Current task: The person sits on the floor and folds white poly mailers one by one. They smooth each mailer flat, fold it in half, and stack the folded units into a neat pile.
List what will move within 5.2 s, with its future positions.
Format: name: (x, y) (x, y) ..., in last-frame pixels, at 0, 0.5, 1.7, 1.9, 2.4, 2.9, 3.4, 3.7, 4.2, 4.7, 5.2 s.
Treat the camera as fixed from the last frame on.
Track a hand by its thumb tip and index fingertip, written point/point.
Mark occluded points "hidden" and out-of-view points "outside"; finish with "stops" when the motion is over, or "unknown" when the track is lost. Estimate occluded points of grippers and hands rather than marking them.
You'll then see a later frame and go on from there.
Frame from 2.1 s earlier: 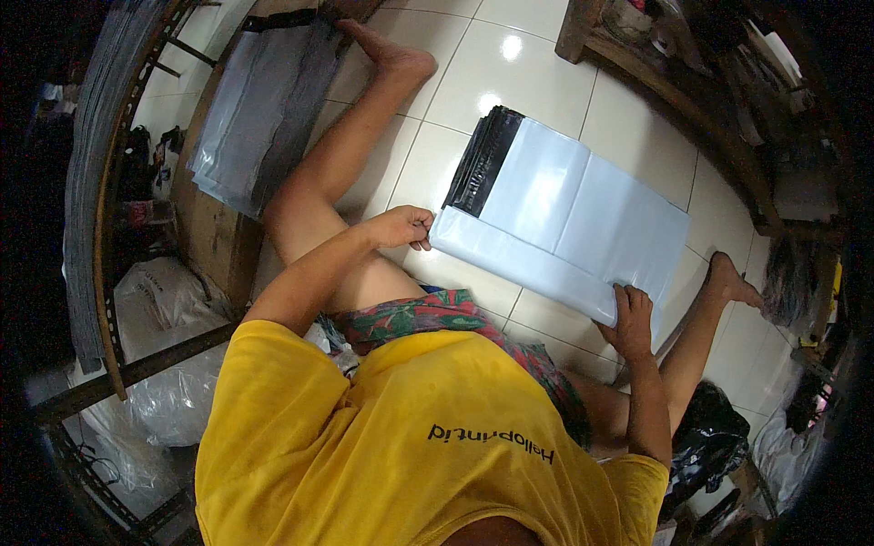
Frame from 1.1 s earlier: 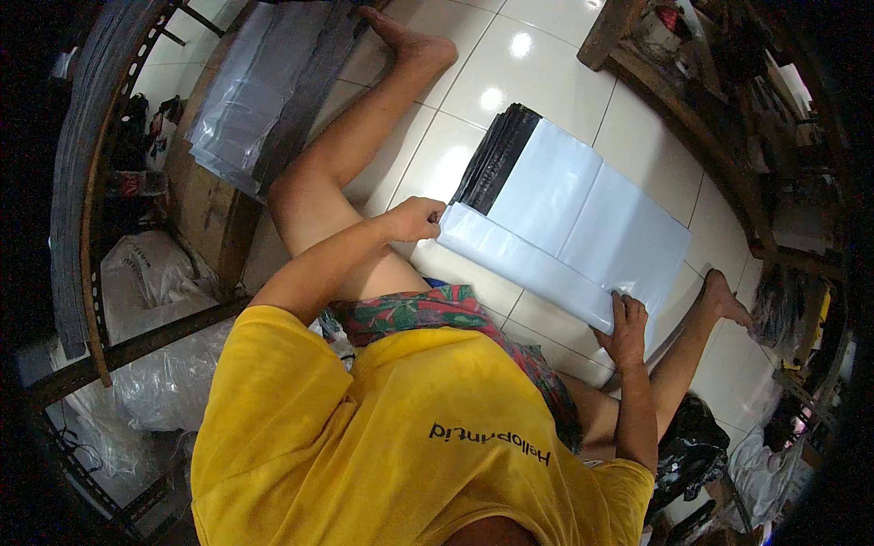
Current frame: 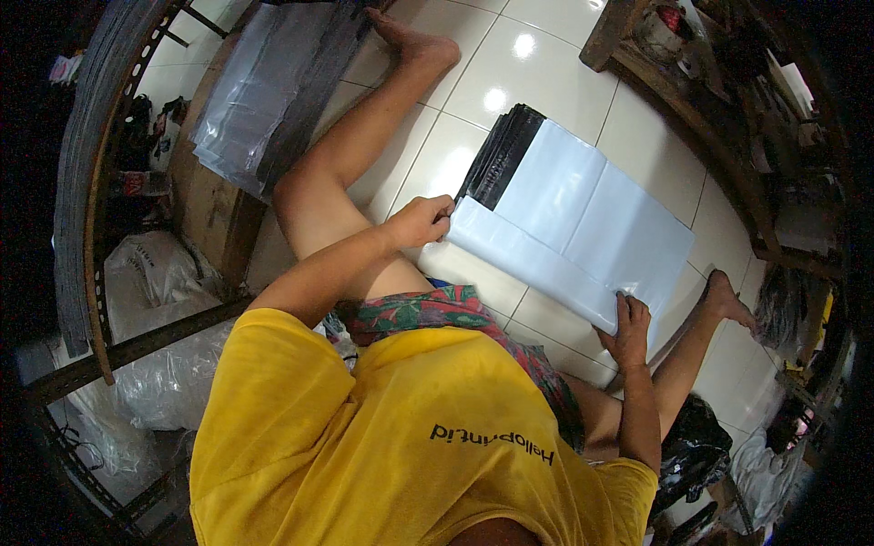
stack of white poly mailers: (569, 225) (569, 225) (574, 225) (575, 228) (583, 218) (585, 215) (595, 185) (606, 169) (578, 200) (692, 178) (699, 213)
left hand: (446, 223)/(446, 219) (446, 224)/(448, 222) (494, 267)/(525, 241) (484, 265)/(513, 234) (483, 177)/(477, 170) (520, 239)/(548, 206) (562, 197)/(586, 166) (591, 184)/(591, 145) (599, 201)/(575, 180) (614, 232)/(621, 136) (594, 242)/(584, 166)
right hand: (602, 335)/(621, 292) (603, 335)/(622, 293) (603, 334)/(615, 300) (613, 340)/(621, 302) (655, 298)/(665, 296) (634, 305)/(646, 273) (635, 249)/(650, 214) (633, 219)/(642, 173) (567, 251)/(593, 215) (598, 264)/(658, 181) (656, 237)/(637, 201)

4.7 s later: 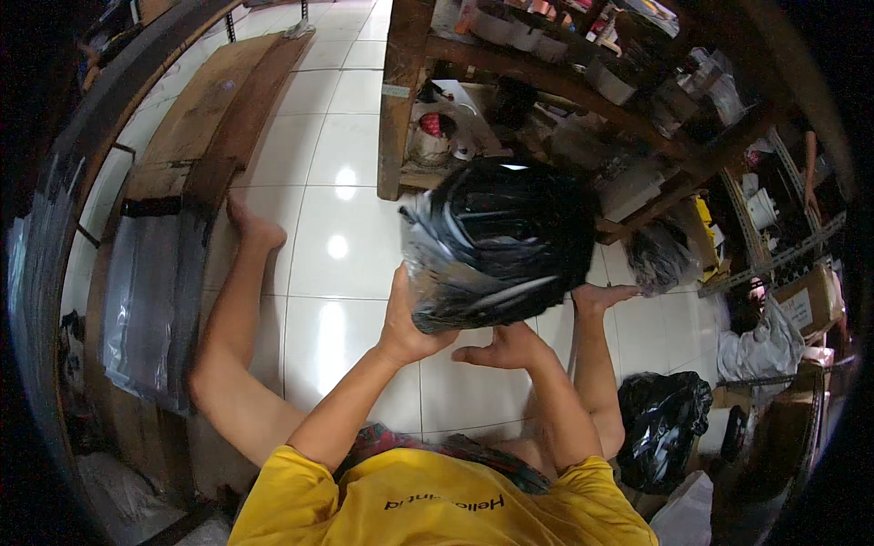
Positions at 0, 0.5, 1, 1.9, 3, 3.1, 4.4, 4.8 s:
stack of white poly mailers: (492, 253) (518, 269) (531, 267) (529, 292) (511, 298) (515, 286) (531, 290) (537, 286)
left hand: (456, 328)/(422, 257) (454, 339)/(414, 288) (452, 348)/(431, 298) (455, 350)/(432, 291) (458, 343)/(417, 293) (459, 344)/(424, 290) (470, 343)/(424, 297) (470, 343)/(423, 297)
right hand: (451, 361)/(465, 274) (478, 318)/(458, 297) (541, 299)/(542, 245) (494, 175)/(505, 126) (465, 138)/(488, 104) (435, 173)/(465, 136) (588, 243)/(574, 213) (592, 211)/(578, 183)

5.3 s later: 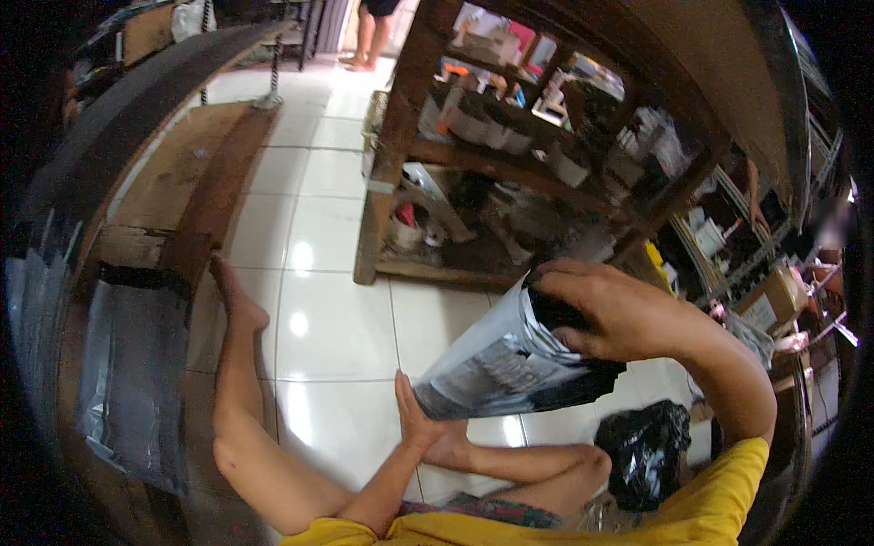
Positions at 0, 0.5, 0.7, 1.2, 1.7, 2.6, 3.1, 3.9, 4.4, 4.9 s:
stack of white poly mailers: (512, 359) (508, 352) (504, 346) (511, 350) (510, 337) (513, 345) (508, 342) (507, 347) (508, 335) (510, 336)
right hand: (559, 332)/(537, 286) (562, 324)/(504, 301) (537, 312)/(501, 290) (547, 315)/(530, 281) (565, 306)/(542, 237) (550, 291)/(528, 243) (549, 301)/(541, 234) (550, 293)/(500, 273) (535, 272)/(516, 218) (546, 282)/(540, 262)

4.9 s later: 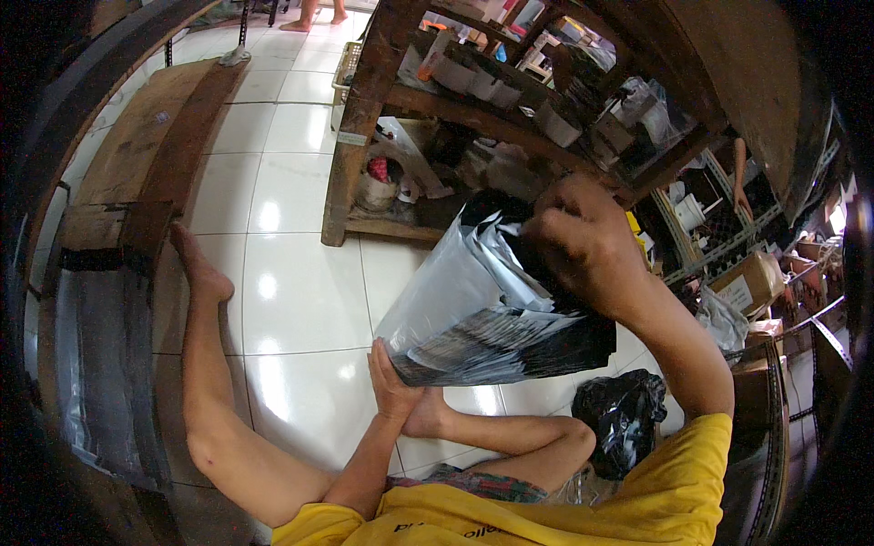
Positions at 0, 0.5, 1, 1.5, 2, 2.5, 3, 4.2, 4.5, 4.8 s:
right hand: (540, 249)/(535, 226) (540, 283)/(507, 240) (515, 273)/(471, 258) (541, 264)/(528, 221) (494, 254)/(452, 224) (561, 271)/(548, 216) (536, 244)/(533, 223) (535, 233)/(489, 190) (520, 242)/(474, 203) (560, 266)/(536, 210)

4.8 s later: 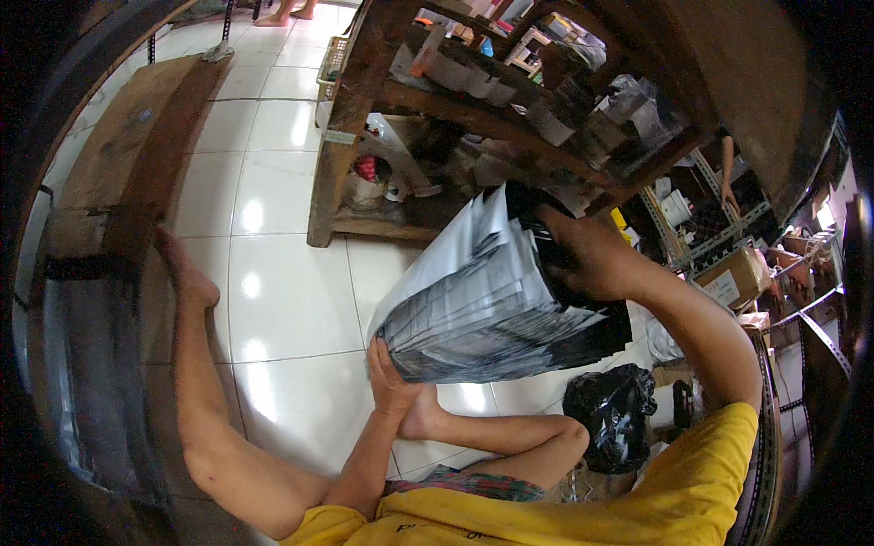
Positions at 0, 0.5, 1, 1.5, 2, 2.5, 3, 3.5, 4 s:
left hand: (426, 366)/(379, 337) (426, 365)/(374, 332) (425, 364)/(372, 333) (425, 361)/(373, 329) (424, 363)/(374, 333) (424, 364)/(376, 330) (424, 359)/(375, 324) (426, 356)/(383, 319) (422, 359)/(373, 323)
right hand: (556, 267)/(531, 211) (498, 260)/(454, 212) (548, 266)/(531, 191) (513, 244)/(482, 178) (516, 208)/(488, 152) (538, 254)/(528, 204) (525, 223)/(523, 197) (536, 278)/(528, 246) (527, 237)/(487, 209)

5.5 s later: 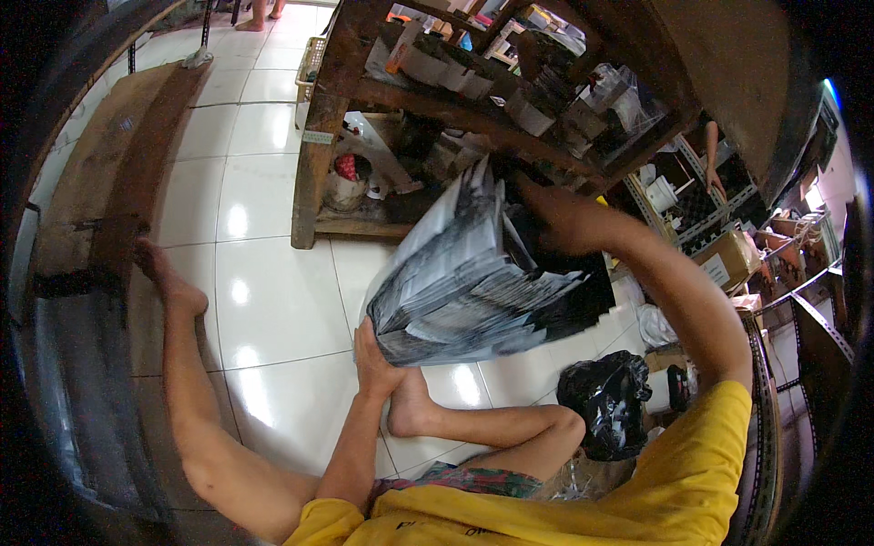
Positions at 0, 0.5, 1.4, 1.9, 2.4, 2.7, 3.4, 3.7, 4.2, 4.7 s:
stack of white poly mailers: (481, 276) (480, 266) (478, 265) (471, 257) (470, 273) (475, 267) (476, 263) (478, 263) (473, 261) (474, 268)
left hand: (414, 352)/(365, 316) (410, 350)/(360, 313) (411, 345)/(358, 306) (405, 345)/(357, 306) (411, 341)/(369, 303) (412, 342)/(365, 302) (404, 342)/(355, 304) (404, 343)/(353, 303) (404, 343)/(358, 298) (405, 335)/(354, 292)
right hand: (535, 235)/(506, 176) (520, 223)/(484, 162) (503, 231)/(484, 169) (493, 199)/(487, 156) (519, 245)/(493, 217) (508, 219)/(470, 186) (521, 235)/(484, 174) (499, 224)/(482, 159) (495, 225)/(483, 162) (481, 211)/(464, 141)

